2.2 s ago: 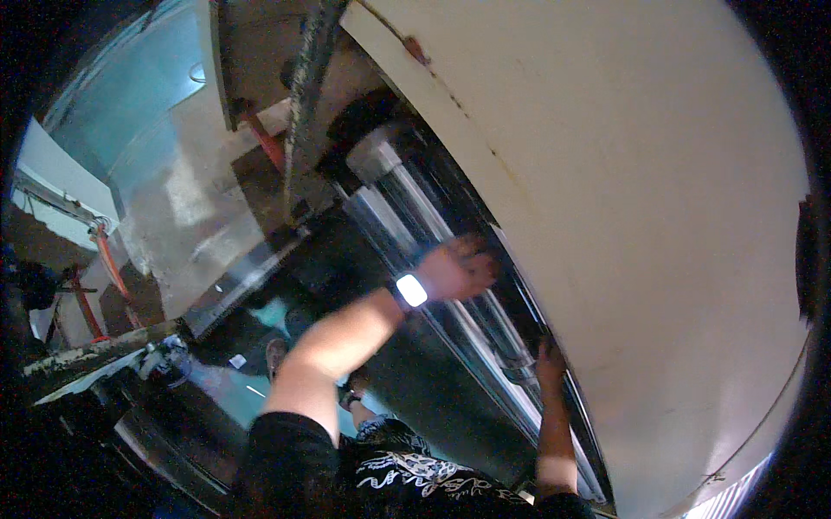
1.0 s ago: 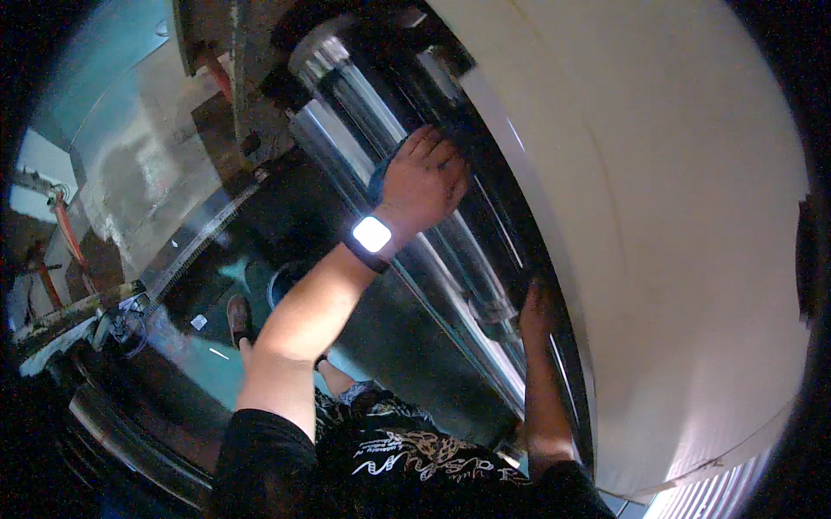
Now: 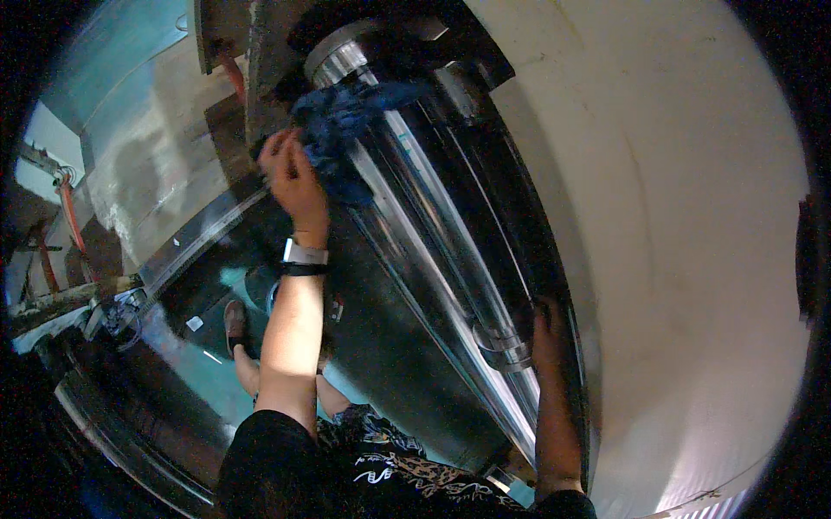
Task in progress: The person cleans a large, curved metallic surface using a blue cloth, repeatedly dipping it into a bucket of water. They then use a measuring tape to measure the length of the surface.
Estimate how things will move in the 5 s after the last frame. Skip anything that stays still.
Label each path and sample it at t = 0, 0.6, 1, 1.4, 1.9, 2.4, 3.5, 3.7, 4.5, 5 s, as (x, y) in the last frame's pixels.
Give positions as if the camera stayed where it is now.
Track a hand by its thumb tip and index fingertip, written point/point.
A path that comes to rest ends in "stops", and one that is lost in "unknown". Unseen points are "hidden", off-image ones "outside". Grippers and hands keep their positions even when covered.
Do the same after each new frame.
blue cloth: (340, 127) (411, 231) (410, 249) (347, 141) (357, 151) (379, 99) (371, 125) (397, 179) (402, 198) (369, 139)
left hand: (310, 147)/(303, 134) (409, 236)/(399, 199) (409, 241)/(405, 216) (348, 164)/(336, 139) (350, 164)/(338, 149) (407, 127)/(409, 104) (396, 153)/(375, 133) (401, 166)/(381, 157) (401, 166)/(388, 153) (385, 138)/(367, 126)

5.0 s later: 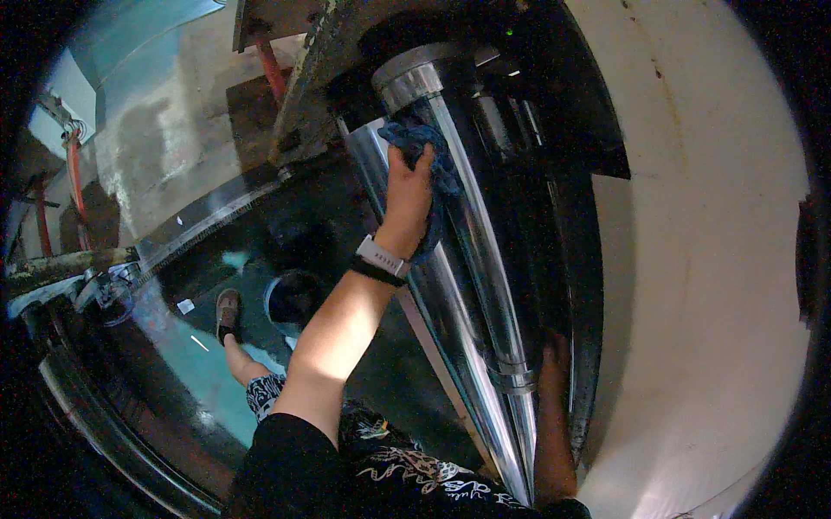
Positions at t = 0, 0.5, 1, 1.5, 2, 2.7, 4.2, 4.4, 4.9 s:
blue cloth: (422, 162) (434, 200) (434, 204) (431, 204) (422, 202) (435, 136) (457, 144) (447, 142) (439, 245)
left hand: (440, 166)/(421, 148) (446, 179)/(435, 163) (447, 179)/(448, 169) (446, 187)/(442, 176) (434, 187)/(434, 170) (477, 170)/(476, 141) (461, 177)/(468, 148) (445, 174)/(444, 144) (446, 237)/(440, 235)

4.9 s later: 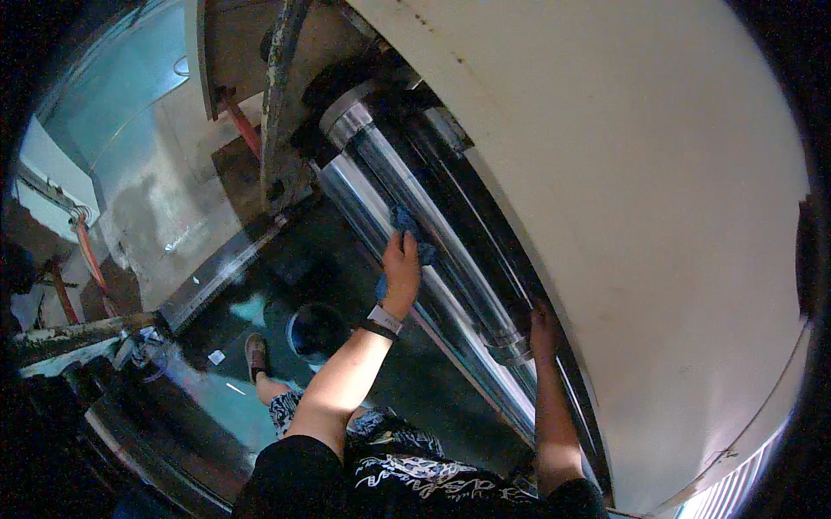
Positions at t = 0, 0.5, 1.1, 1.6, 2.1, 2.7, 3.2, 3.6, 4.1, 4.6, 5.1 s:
blue cloth: (410, 241) (404, 245) (409, 243) (367, 217) (401, 205) (424, 219) (432, 237) (416, 215) (451, 238) (370, 154) (374, 167)
left hand: (412, 233)/(411, 233) (427, 233)/(402, 226) (426, 230)/(404, 218) (381, 216)/(351, 201) (462, 232)/(460, 220) (466, 248)/(467, 238) (473, 262)/(471, 252) (460, 237)/(464, 221) (475, 241)/(484, 219) (396, 165)/(398, 154) (397, 160)/(395, 150)
right hand: (537, 311)/(541, 301) (525, 314)/(540, 304) (518, 319)/(532, 309) (519, 328)/(533, 318) (525, 330)/(539, 319) (522, 331)/(535, 321) (520, 326)/(536, 310) (512, 302)/(525, 290) (500, 292)/(513, 279) (502, 311)/(516, 297) (506, 320)/(521, 307)

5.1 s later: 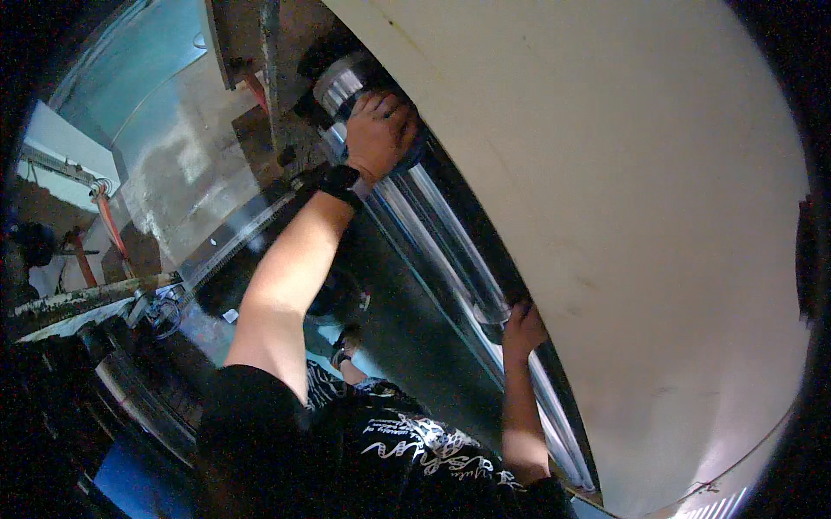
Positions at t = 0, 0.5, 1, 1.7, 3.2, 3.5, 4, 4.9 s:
blue cloth: (396, 140) (413, 165) (422, 189) (454, 224) (422, 172) (389, 126) (432, 178) (427, 200)
left hand: (420, 135)/(419, 125) (426, 167)/(428, 158) (436, 180)/(436, 174) (459, 196)/(459, 186) (358, 214)/(357, 205) (345, 216)/(346, 212) (403, 202)/(392, 182) (398, 156)/(403, 161)
right hand: (519, 304)/(536, 293) (515, 300)/(530, 290) (516, 298)/(530, 287) (464, 257)/(488, 228) (416, 162)/(451, 150) (388, 129)/(423, 116) (440, 188)/(471, 181) (417, 237)/(425, 251)

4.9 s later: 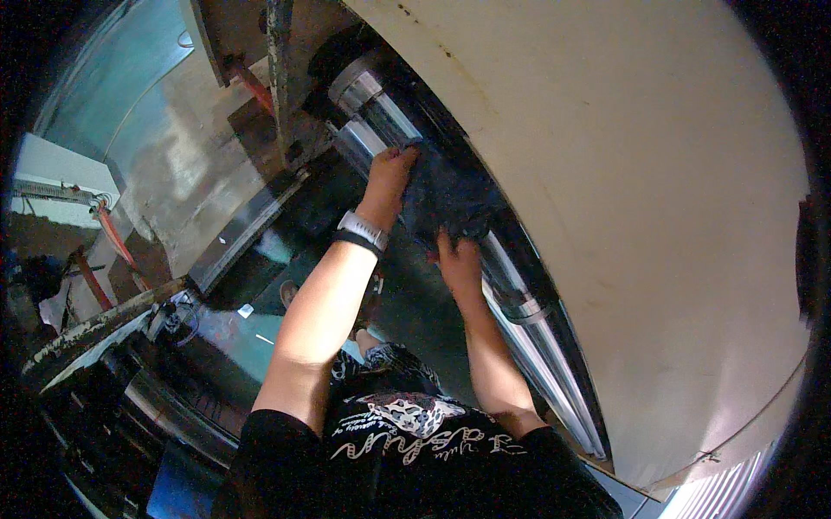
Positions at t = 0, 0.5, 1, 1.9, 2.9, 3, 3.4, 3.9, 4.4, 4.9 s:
blue cloth: (444, 195) (448, 194) (445, 203) (439, 196) (440, 188) (444, 185) (441, 182) (444, 185) (442, 191) (436, 180)
left hand: (414, 153)/(418, 157) (416, 148)/(420, 150) (412, 157)/(410, 163) (413, 158)/(408, 163) (432, 191)/(429, 168) (433, 187)/(428, 165) (431, 182)/(422, 157) (440, 196)/(430, 165) (442, 215)/(426, 179) (435, 201)/(416, 165)
right hand: (436, 231)/(443, 242) (431, 231)/(433, 247) (427, 234)/(427, 252) (434, 235)/(455, 243) (456, 157)/(470, 153) (458, 155)/(474, 148) (456, 148)/(471, 149) (458, 155)/(471, 152) (445, 161)/(461, 160) (438, 147)/(456, 144)

